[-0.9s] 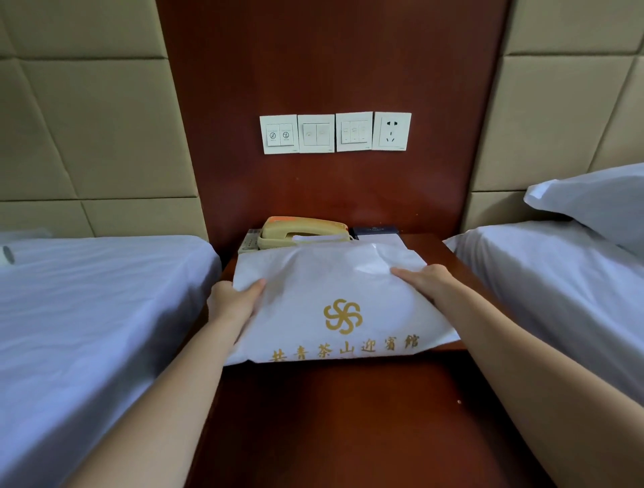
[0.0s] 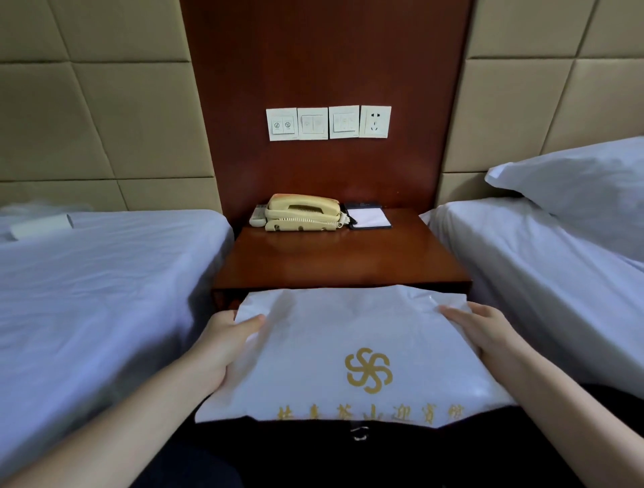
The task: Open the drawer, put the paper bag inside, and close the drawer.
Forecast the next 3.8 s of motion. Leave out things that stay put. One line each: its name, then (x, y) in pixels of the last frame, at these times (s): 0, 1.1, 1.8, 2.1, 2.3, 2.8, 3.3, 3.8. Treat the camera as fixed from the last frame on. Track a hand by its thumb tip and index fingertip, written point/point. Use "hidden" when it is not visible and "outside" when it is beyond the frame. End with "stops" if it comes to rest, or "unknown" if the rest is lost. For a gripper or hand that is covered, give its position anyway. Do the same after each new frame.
white paper bag with gold logo: (354, 354) (357, 346) (348, 330) (349, 324) (349, 324) (349, 324) (349, 324) hidden
dark wooden drawer with ring pull: (357, 428) (357, 428) (357, 428) (349, 350) (348, 341) (344, 319) (342, 307) (342, 300)
left hand: (264, 316)/(265, 323) (319, 323)/(303, 297) (334, 335)/(337, 309) (338, 393)/(338, 337) (337, 367)/(336, 314) (344, 333)/(344, 294) (336, 309)/(325, 304) (329, 297)/(320, 275)
right hand: (437, 310)/(437, 314) (406, 315)/(411, 287) (375, 328)/(367, 305) (388, 384)/(370, 333) (381, 361)/(368, 314) (368, 331)/(359, 297) (365, 304)/(360, 282) (360, 291)/(366, 268)

